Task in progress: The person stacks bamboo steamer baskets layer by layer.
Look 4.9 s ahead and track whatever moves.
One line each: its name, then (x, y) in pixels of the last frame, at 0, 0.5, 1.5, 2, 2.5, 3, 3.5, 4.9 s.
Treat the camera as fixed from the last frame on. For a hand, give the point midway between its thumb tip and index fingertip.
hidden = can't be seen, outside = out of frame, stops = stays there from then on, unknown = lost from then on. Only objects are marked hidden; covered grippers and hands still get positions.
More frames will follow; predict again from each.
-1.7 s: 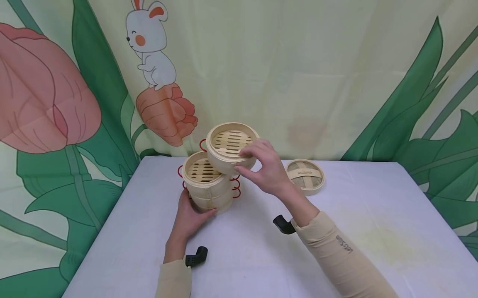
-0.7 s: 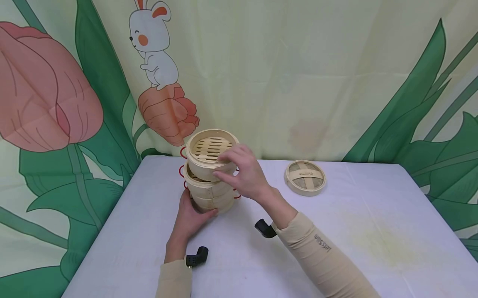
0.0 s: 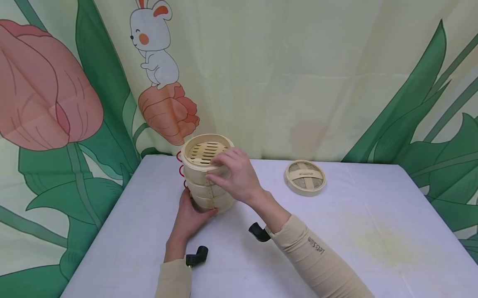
right hand: (210, 171) (210, 172) (213, 169) (235, 163) (261, 165) (282, 171) (299, 170) (308, 173)

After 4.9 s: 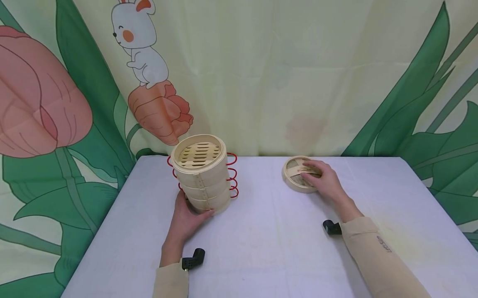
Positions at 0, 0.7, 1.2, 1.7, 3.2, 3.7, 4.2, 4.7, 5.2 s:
round bamboo steamer lid: (302, 174) (302, 173) (302, 173) (302, 174) (300, 168) (296, 165) (285, 157) (271, 148) (254, 139)
right hand: (306, 170) (305, 171) (306, 172) (306, 171) (303, 165) (299, 161) (290, 153) (274, 145) (258, 134)

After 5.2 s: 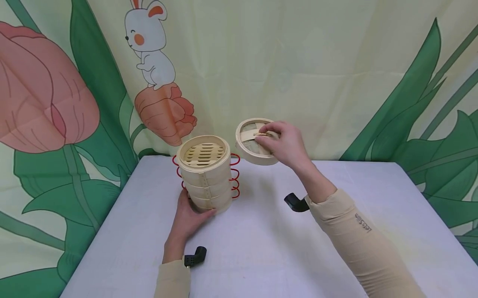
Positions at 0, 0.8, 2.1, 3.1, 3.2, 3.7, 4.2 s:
round bamboo steamer lid: (259, 140) (234, 134) (200, 145) stops
right hand: (261, 136) (234, 130) (196, 141) (197, 141) (196, 142) (208, 137) (252, 142)

